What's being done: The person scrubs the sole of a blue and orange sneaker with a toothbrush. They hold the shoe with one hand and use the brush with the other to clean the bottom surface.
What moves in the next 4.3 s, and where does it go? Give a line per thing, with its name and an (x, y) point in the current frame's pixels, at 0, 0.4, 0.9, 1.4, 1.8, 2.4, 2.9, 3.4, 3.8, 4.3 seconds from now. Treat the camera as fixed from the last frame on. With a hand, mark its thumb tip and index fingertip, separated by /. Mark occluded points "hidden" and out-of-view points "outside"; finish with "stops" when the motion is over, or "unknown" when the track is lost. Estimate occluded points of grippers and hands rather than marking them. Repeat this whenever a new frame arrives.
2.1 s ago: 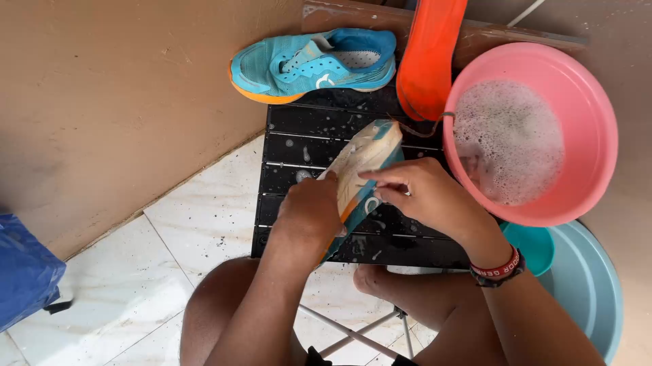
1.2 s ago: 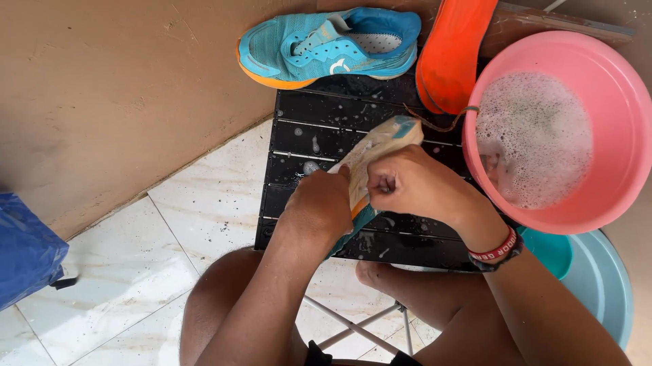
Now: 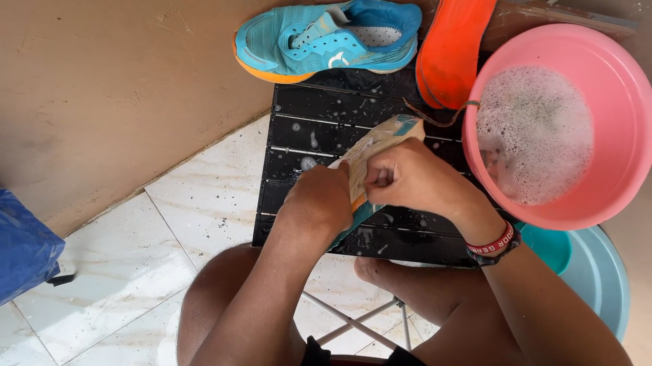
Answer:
right hand: (366, 189)/(370, 192) (371, 187)/(373, 189) (366, 194)/(370, 198) (366, 184)/(372, 187) (364, 197)/(369, 200) (367, 196)/(372, 203) (367, 191)/(376, 198) (368, 186)/(373, 192) (362, 202)/(367, 207) (361, 188)/(371, 197)

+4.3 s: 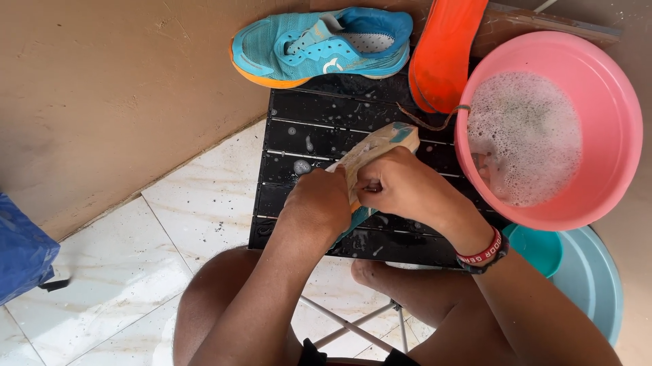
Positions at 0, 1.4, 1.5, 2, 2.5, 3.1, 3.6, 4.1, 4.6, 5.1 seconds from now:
left hand: (337, 210)/(338, 168) (344, 221)/(337, 173) stops
right hand: (356, 190)/(366, 198) (358, 198)/(375, 211) (360, 181)/(374, 193) (360, 201)/(381, 210) (362, 187)/(357, 198) (359, 204)/(366, 205) (359, 195)/(369, 201) (358, 208)/(365, 208) (355, 199)/(363, 201) (352, 198)/(359, 199)

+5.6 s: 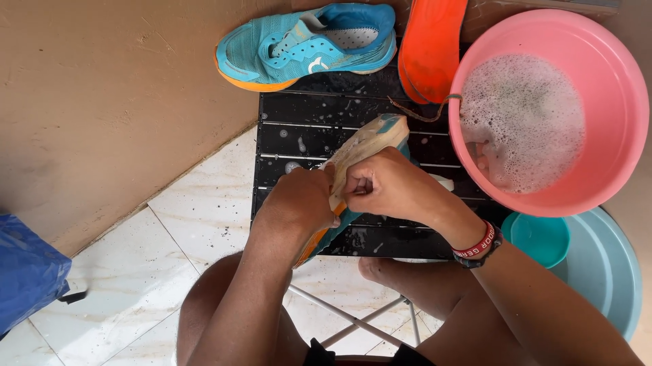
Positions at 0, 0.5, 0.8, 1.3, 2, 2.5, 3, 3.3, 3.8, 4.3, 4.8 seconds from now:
right hand: (347, 198)/(350, 201) (339, 200)/(341, 203) (344, 189)/(348, 192) (336, 200)/(343, 204) (339, 197)/(345, 202) (336, 199)/(343, 204) (339, 195)/(342, 199) stops

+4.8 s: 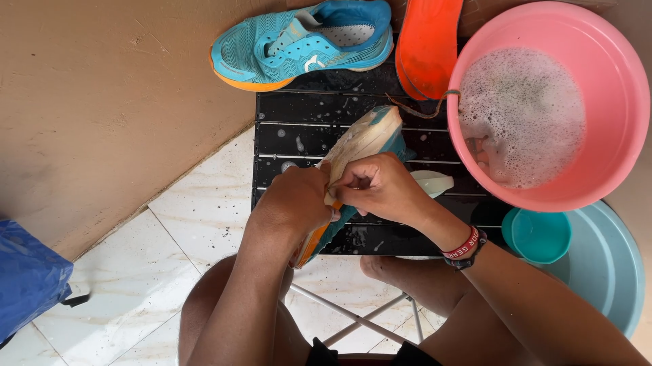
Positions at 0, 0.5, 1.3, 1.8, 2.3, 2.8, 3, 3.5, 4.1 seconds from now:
blue and orange sneaker: (338, 173) (339, 173) (347, 183) (351, 185) (350, 184) (347, 181) (347, 181) (349, 184) (336, 187)
small thin cleaning tool: (334, 186) (342, 184) (355, 180) (358, 171) hidden hidden hidden (367, 146) (391, 108)
left hand: (336, 211)/(327, 167) (335, 213)/(329, 171) (351, 220)/(326, 165) (352, 221)/(325, 172) (353, 220)/(324, 172) (352, 226)/(324, 170) (352, 223)/(325, 171) (355, 225)/(326, 168) (369, 178)/(335, 107)
right hand: (337, 194)/(337, 198) (343, 184)/(341, 189) (358, 184)/(360, 182) (360, 176)/(366, 178) (355, 183)/(362, 187) (354, 198)/(361, 200) (351, 192)/(357, 194) (367, 166)/(370, 168) (397, 117)/(397, 110)

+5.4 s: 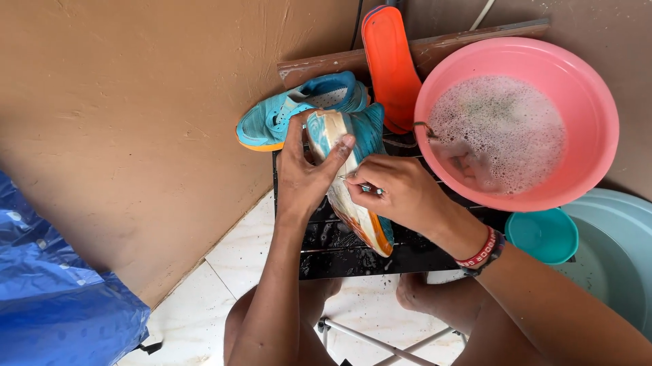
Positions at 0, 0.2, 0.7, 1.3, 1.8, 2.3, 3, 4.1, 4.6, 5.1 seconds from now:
blue and orange sneaker: (346, 180) (344, 181) (343, 183) (342, 183) (337, 182) (336, 181) (348, 173) (332, 192) (323, 184) (317, 171)
small thin cleaning tool: (351, 180) (348, 179) (347, 179) (347, 187) (342, 186) (342, 183) (418, 113) (382, 160) (355, 180) (354, 188)
left hand: (349, 139)/(320, 113) (349, 139)/(319, 113) (354, 143)/(324, 114) (348, 141)/(316, 116) (347, 138)/(313, 115) (347, 139)/(313, 117) (338, 195)/(316, 126) (297, 202)/(292, 148) (285, 154)/(287, 121) (275, 131)/(280, 116)
right hand: (351, 179)/(358, 189) (352, 176)/(359, 190) (354, 180)/(360, 193) (353, 189)/(361, 201) (349, 188)/(360, 204) (349, 184)/(361, 201) (420, 119)/(418, 116) (375, 166)/(378, 154) (358, 181)/(352, 177) (348, 192)/(337, 187)

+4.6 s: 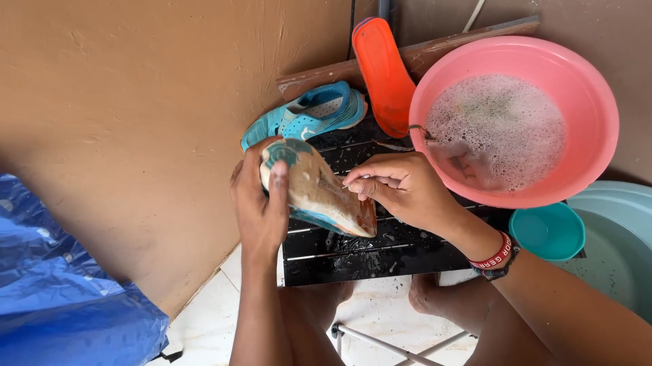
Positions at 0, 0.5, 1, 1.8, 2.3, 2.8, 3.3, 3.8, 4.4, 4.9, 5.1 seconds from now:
blue and orange sneaker: (318, 190) (314, 178) (321, 177) (328, 174) (326, 174) (329, 175) (335, 179) (335, 179) (333, 179) (330, 180) (327, 179)
small thin cleaning tool: (348, 185) (349, 193) (346, 184) (347, 175) (352, 171) (353, 178) (362, 186) (367, 196) (368, 196) (365, 200) (375, 211)
left hand: (279, 163)/(282, 133) (273, 142)/(277, 128) (309, 130)/(271, 117) (312, 129)/(275, 121) (310, 132)/(276, 118) (318, 137)/(288, 114) (322, 151)/(310, 116) (319, 154)/(311, 115) (317, 156)/(309, 119) (314, 152)/(305, 117) (310, 154)/(302, 117)
right hand: (352, 185)/(346, 181) (344, 196)/(333, 192) (350, 182)/(336, 177) (349, 174)/(338, 171) (350, 173)/(338, 167) (358, 177)/(364, 187) (361, 189)/(365, 193) (372, 196)/(379, 206) (375, 198)/(384, 203) (374, 197)/(382, 208) (378, 215)/(394, 218)

